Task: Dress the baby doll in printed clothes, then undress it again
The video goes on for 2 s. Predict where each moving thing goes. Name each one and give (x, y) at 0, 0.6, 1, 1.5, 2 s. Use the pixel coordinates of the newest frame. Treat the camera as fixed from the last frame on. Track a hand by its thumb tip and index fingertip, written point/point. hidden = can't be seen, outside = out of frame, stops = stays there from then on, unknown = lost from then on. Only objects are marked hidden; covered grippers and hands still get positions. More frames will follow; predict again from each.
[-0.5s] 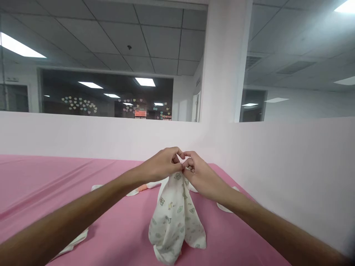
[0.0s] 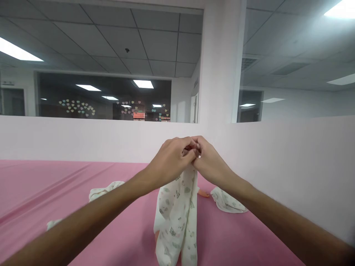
green-printed baby pants: (177, 214) (207, 209) (212, 213) (181, 210) (174, 223)
left hand: (193, 150)/(199, 154) (188, 165)/(189, 155) (190, 191)/(188, 187) (179, 177)/(175, 181) (179, 190)/(172, 189)
right hand: (190, 155)/(186, 145) (200, 152)/(194, 155) (202, 159)/(201, 160) (208, 164)/(212, 167) (190, 206)/(185, 183)

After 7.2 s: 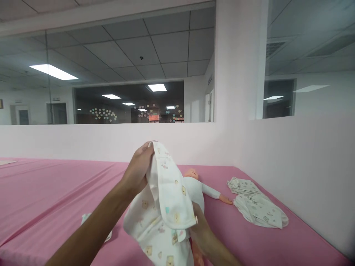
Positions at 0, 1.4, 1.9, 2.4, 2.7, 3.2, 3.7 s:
baby shirt with yellow bear print: (162, 211) (186, 213) (176, 227) (152, 234) (157, 228) (184, 242) (181, 248)
left hand: (157, 142)/(160, 149) (176, 165)/(172, 174) (179, 157)/(176, 164) unknown
right hand: (175, 206)/(172, 211) (212, 215)/(213, 218) (182, 215)/(182, 211) (170, 240)/(171, 230) (183, 210)/(183, 216) (186, 200)/(186, 208) (208, 221)/(210, 227)

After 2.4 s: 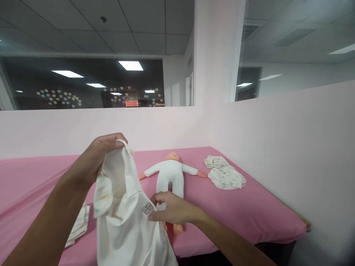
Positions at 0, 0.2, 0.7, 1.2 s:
baby shirt with yellow bear print: (129, 218) (133, 212) (162, 217) (159, 222)
right hand: (149, 218)/(149, 209) (160, 190)/(161, 195) (162, 181)/(163, 187) (184, 194)/(186, 199)

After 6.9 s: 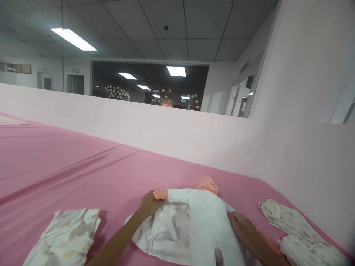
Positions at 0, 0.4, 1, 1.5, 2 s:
baby shirt with yellow bear print: (166, 233) (161, 226) (163, 224) (173, 203) (176, 214)
left hand: (160, 199)/(161, 199) (161, 187)/(160, 187) (170, 183)/(170, 181) (188, 231)/(195, 226) (150, 200)/(154, 193)

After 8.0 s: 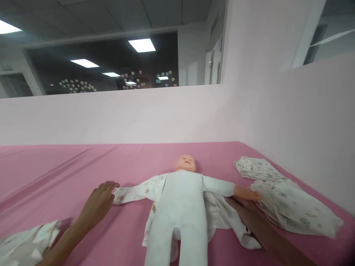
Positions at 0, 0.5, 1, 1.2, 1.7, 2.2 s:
baby shirt with yellow bear print: (155, 194) (180, 203) (209, 215) (210, 219) (208, 225) (207, 230)
left hand: (110, 194)/(118, 187) (216, 195)/(220, 178) (220, 185)/(217, 179) stops

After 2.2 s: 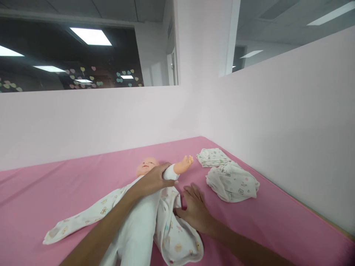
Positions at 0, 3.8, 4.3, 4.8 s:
baby shirt with yellow bear print: (172, 225) (174, 191) (168, 193) (160, 199)
left hand: (177, 182)/(175, 175) (151, 190)/(151, 190) (122, 196)/(118, 204) (116, 178)/(113, 187)
right hand: (177, 210)/(181, 203) (171, 213)/(170, 189) (170, 212)/(167, 195) unknown

